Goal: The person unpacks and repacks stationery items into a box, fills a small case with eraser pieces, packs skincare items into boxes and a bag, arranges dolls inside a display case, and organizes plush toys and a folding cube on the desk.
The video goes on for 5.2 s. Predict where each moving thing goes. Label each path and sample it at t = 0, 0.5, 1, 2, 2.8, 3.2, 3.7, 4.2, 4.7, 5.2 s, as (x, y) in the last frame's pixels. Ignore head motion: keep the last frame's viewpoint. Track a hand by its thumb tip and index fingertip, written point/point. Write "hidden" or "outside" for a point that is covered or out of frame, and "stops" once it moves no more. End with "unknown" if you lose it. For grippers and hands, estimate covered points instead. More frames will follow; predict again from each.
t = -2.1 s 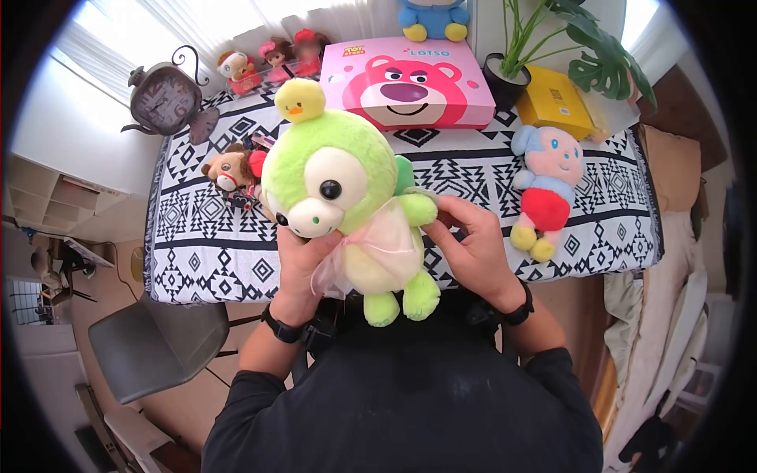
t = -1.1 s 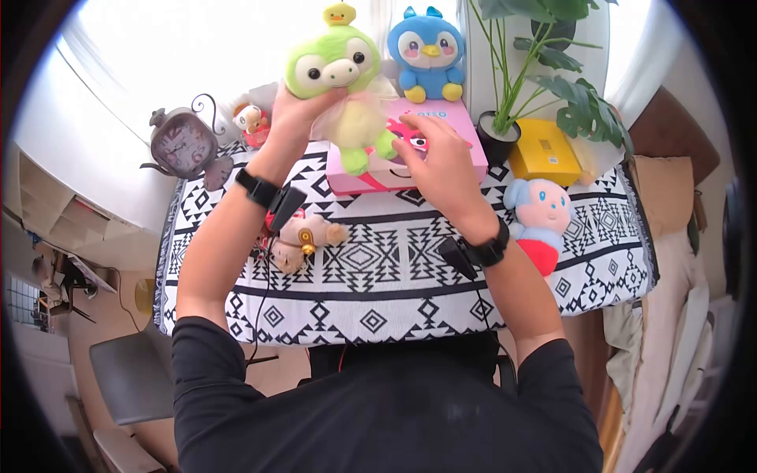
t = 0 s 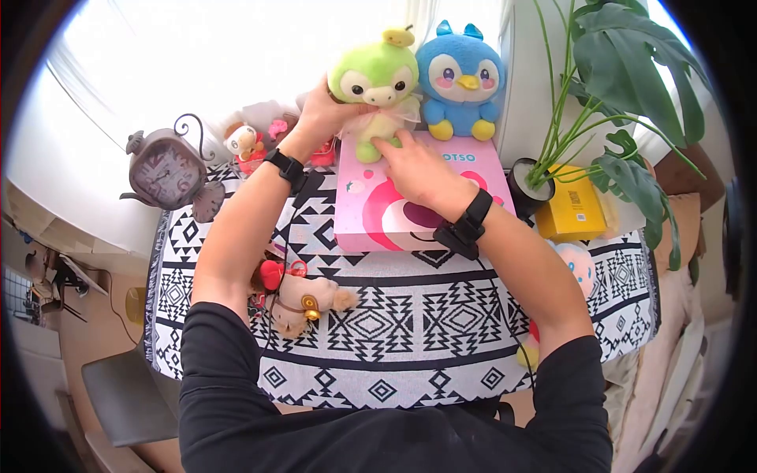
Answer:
left hand: (378, 106)/(357, 78) (339, 104)/(332, 68) (354, 94)/(346, 88) (351, 112)/(342, 104) (374, 86)/(341, 48) (377, 85)/(346, 42) (380, 93)/(338, 40) (381, 99)/(356, 42) (378, 102)/(351, 37) (369, 95)/(335, 28)
right hand: (394, 167)/(380, 145) (393, 170)/(388, 148) (390, 166)/(390, 148) (390, 168)/(393, 153) (396, 172)/(392, 150) (396, 170)/(389, 146) (398, 172)/(389, 150) (395, 177)/(389, 154) (397, 178)/(393, 151) (400, 183)/(397, 157)

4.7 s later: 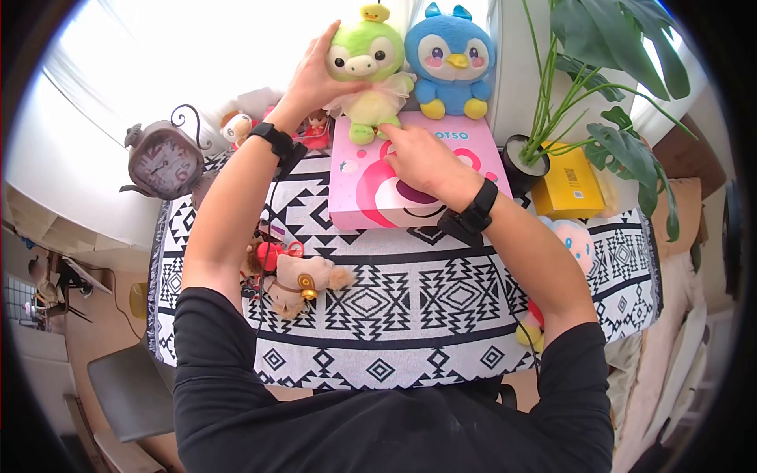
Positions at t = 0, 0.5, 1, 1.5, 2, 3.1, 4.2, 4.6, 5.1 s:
light blue mouse plush with red shorts: (571, 252) (571, 252) (571, 252) (571, 252) (549, 281) (407, 344) (415, 350) (419, 341) (413, 341)
left hand: (368, 83)/(339, 22) (359, 76)/(322, 15) (264, 273)/(248, 236) (348, 370)/(336, 371) (389, 376)/(377, 372) (405, 397)/(383, 305) (418, 370)/(391, 315) (403, 401)/(390, 301) (351, 345)/(341, 324)
right hand: (389, 156)/(385, 131) (392, 160)/(388, 136) (451, 315)/(445, 276) (523, 342)/(544, 326) (539, 316)/(565, 286) (406, 390)/(427, 323) (417, 367)/(426, 321) (445, 375)/(439, 310) (491, 334)/(482, 321)

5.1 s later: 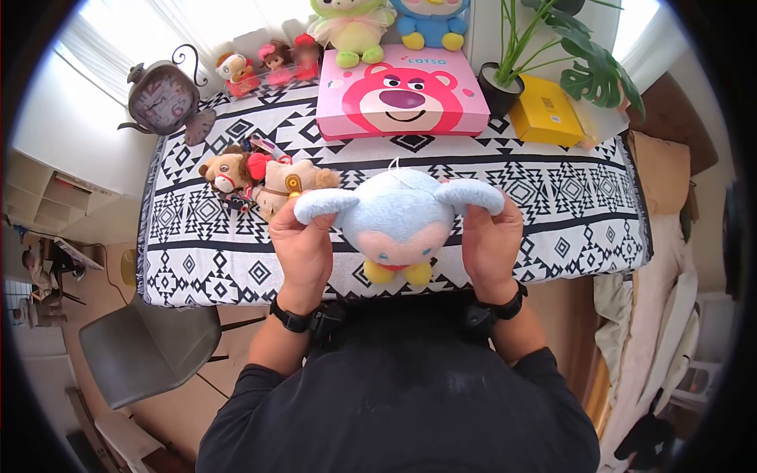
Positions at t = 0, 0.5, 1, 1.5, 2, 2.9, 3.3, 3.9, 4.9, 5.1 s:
light blue mouse plush with red shorts: (397, 222) (405, 217) (421, 212) (538, 181) (561, 105) (563, 43) (560, 36) (548, 44) (538, 58) (538, 58)
left hand: (334, 218)/(325, 197) (373, 265)/(363, 170) (405, 247)/(395, 190) (392, 269)/(389, 218) (385, 271)/(386, 238) (566, 141)/(567, 96) (562, 140)/(557, 96) (539, 137)/(541, 102) (319, 194)/(317, 155) (231, 191)/(226, 152)
right hand: (475, 201)/(464, 190) (468, 200)/(475, 179) (434, 257)/(454, 176) (554, 169)/(545, 149) (574, 82)/(563, 74) (558, 55)/(565, 43) (539, 55)/(555, 46) (546, 61)/(565, 52) (550, 213)/(549, 197) (498, 256)/(494, 234)

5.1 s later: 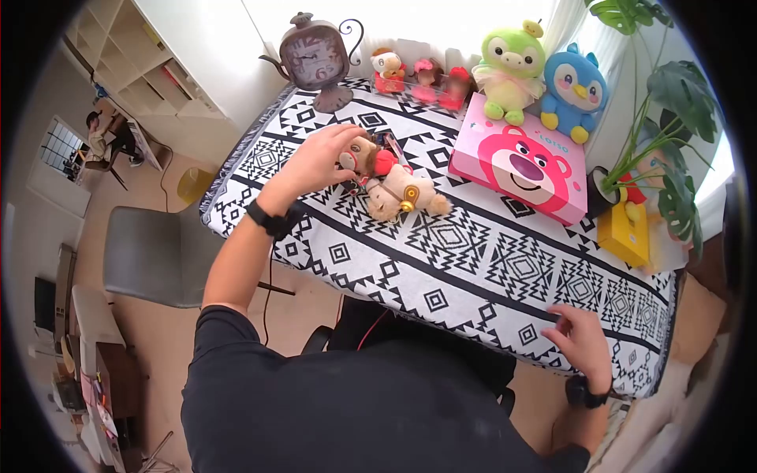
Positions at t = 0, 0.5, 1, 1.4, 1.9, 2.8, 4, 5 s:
small brown horse plush with red pouch: (361, 157) (338, 131) (315, 177) (321, 179) (410, 272) (427, 301) (330, 154) (321, 126)
beige horse plush with gold bell: (405, 195) (405, 195) (399, 194) (488, 247) stops
left hand: (355, 170)/(368, 135) (338, 146)/(329, 121) (303, 169)/(303, 159) (320, 186)/(321, 162) (421, 296)/(421, 238) (351, 238)/(353, 231) (260, 53)/(261, 53) (275, 90)/(288, 92)
right hand: (547, 332)/(552, 313) (430, 233)/(433, 198) (424, 209)/(418, 171) (505, 269)/(515, 228) (401, 288)/(416, 224) (408, 330)/(424, 279) (300, 159)/(309, 142) (312, 143)/(339, 111)

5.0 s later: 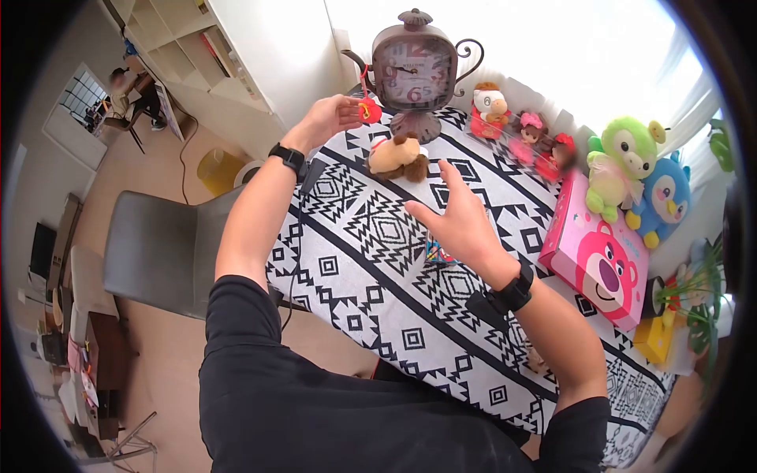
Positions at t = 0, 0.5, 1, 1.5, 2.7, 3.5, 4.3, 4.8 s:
small brown horse plush with red pouch: (397, 157) (407, 140) (397, 140) (396, 144) (381, 134) (441, 173) stops
beige horse plush with gold bell: (536, 359) (536, 359) (536, 359) (536, 359) (536, 359) (564, 354) (601, 363) (601, 363)
colorful patterned folding cube: (440, 248) (440, 248) (440, 248) (440, 248) (440, 248) (499, 311) (549, 395) (536, 398)
left hand: (348, 98)/(362, 102) (338, 160)/(350, 159) (377, 150)/(363, 157) (408, 123)/(387, 123) (380, 157)/(367, 128) (472, 344)/(488, 314) (522, 416)/(544, 389) (525, 403)/(522, 393)
right hand: (411, 206)/(446, 164) (489, 363)/(506, 323) (547, 418)/(551, 417) (564, 413)/(571, 413) (562, 406)/(564, 408) (553, 386)/(586, 362) (547, 397)/(552, 375) (537, 404)/(542, 383)

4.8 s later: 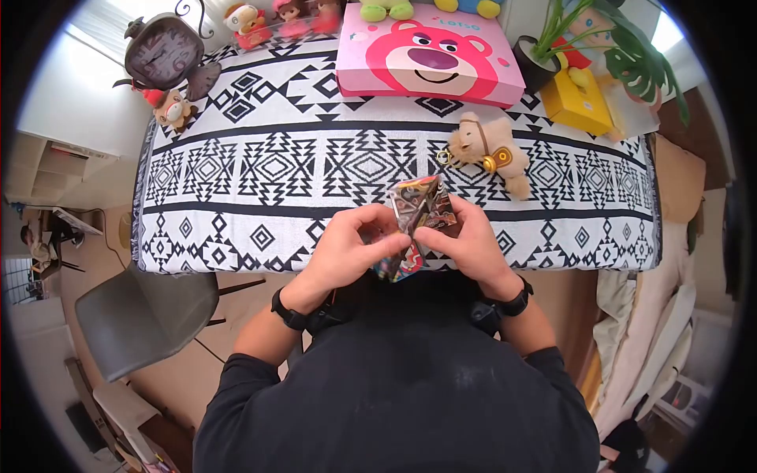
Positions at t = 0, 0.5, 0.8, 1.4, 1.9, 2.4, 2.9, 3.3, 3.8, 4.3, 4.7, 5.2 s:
colorful patterned folding cube: (413, 225) (406, 222) (401, 216) (399, 220) (389, 211) (391, 209) (404, 215) (416, 200) (409, 189) (407, 196) (407, 206) (404, 198)
left hand: (404, 237)/(400, 229) (391, 221)/(396, 199) (384, 213)/(390, 183) (381, 210)/(373, 186) (368, 194)/(375, 174) (365, 187)/(374, 169) (403, 226)/(390, 177) (406, 230)/(397, 181) (379, 215)/(378, 181) (355, 195)/(374, 173) (361, 193)/(381, 179) (376, 192)/(383, 175)
right hand: (418, 231)/(414, 205) (427, 217)/(433, 169) (422, 212)/(433, 164) (425, 207)/(428, 177) (428, 203)/(426, 174) (430, 202)/(426, 181) (406, 233)/(417, 192) (408, 234)/(419, 180) (444, 207)/(448, 171) (455, 201)/(442, 169) (455, 199)/(431, 172) (443, 192)/(425, 171)

